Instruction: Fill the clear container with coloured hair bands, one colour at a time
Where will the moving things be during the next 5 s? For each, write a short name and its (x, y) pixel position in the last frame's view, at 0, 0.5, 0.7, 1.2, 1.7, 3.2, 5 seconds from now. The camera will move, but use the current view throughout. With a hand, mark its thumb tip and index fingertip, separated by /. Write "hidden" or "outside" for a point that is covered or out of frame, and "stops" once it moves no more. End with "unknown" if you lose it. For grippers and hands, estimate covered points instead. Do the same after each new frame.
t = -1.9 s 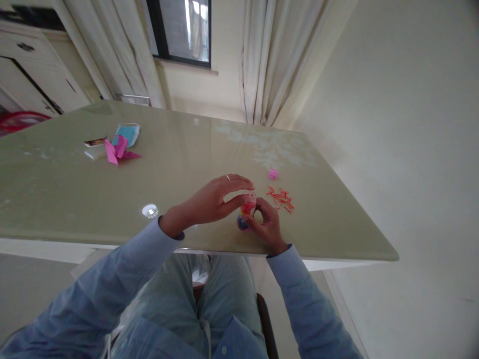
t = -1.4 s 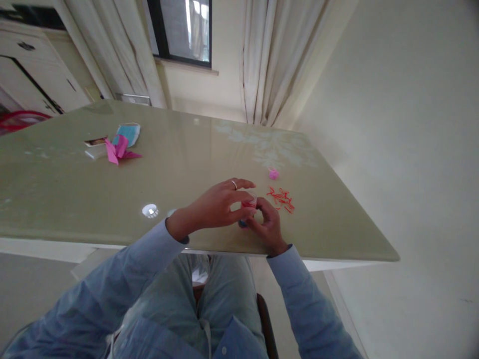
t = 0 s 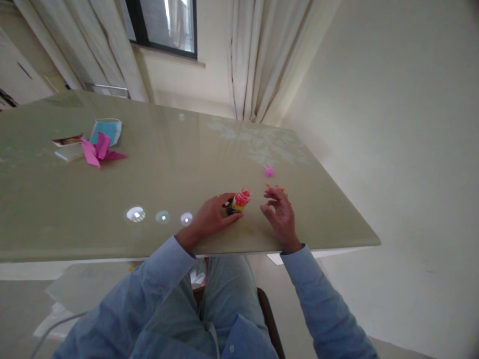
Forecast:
bunch of red hair bands: (280, 196) (280, 196) (276, 194) (282, 199) (280, 198) (256, 169) (237, 175)
right hand: (262, 205)/(269, 188) (276, 197)/(276, 187) (274, 202)/(272, 191) (285, 205)/(280, 192) (286, 199)/(282, 201) (255, 174)/(256, 172) (241, 171)/(242, 177)

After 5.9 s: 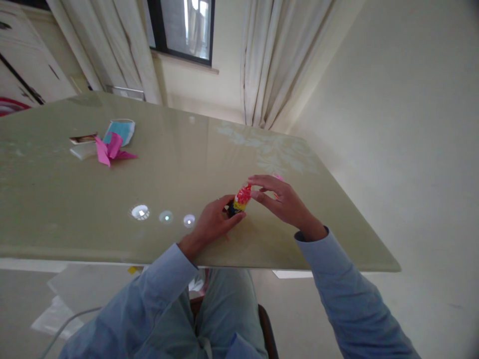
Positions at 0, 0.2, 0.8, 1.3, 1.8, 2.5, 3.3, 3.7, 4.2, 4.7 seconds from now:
clear container of coloured hair bands: (239, 201) (239, 202) (236, 204) (240, 204) (260, 199) (281, 228) (284, 230) (285, 230) (285, 233) (284, 234)
single red hair band: hidden hidden hidden hidden hidden (238, 194) (238, 193) (252, 188) hidden hidden
left hand: (243, 213)/(239, 199) (243, 213)/(239, 200) (242, 215)/(239, 199) (243, 215)/(242, 198) (240, 214)/(236, 195) (229, 202)/(228, 205) (235, 194)/(233, 196) (249, 188)/(248, 191) (274, 198)/(277, 201) (272, 190)/(272, 192)
right hand: (252, 193)/(245, 184) (253, 196)/(245, 189) (239, 209)/(239, 204) (253, 205)/(250, 183) (259, 204)/(259, 190) (280, 233)/(282, 220) (285, 231)/(284, 223) (286, 232)/(284, 225) (285, 238)/(282, 227) (285, 237)/(283, 230)

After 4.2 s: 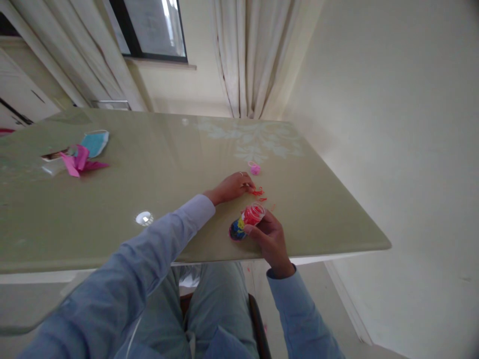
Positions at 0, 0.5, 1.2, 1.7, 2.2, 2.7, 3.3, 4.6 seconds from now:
small bunch of red hair bands: (256, 191) (256, 191) (256, 191) (256, 191) (256, 191) (256, 191) (257, 191) (214, 187)
left hand: (249, 187)/(253, 189) (249, 179)/(251, 182) (253, 181)/(252, 184) (252, 181)/(252, 183) (254, 181)/(255, 178) (251, 186)/(250, 189) (252, 191)/(253, 192) (219, 186)/(220, 188)
right hand: (244, 226)/(246, 215) (244, 225)/(246, 218) (243, 225)/(244, 218) (244, 225)/(245, 216) (244, 225)/(245, 216) (247, 222)/(248, 214) (247, 223)/(249, 216) (238, 218)/(242, 209)

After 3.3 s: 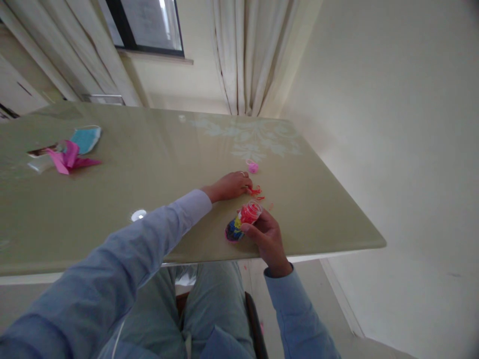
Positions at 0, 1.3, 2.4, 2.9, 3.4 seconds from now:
clear container of coloured hair bands: (243, 221) (237, 216) (210, 210) (208, 214) (210, 214)
small bunch of red hair bands: (253, 190) (205, 188) (194, 207) hidden hidden
left hand: (249, 190)/(250, 191) (212, 186)/(214, 188) (202, 201)/(203, 208) (207, 194)/(208, 206) (204, 220)/(214, 207)
right hand: (242, 224)/(244, 217) (233, 219)/(237, 210) (203, 214)/(207, 200) (202, 218)/(207, 208) (204, 219)/(209, 209)

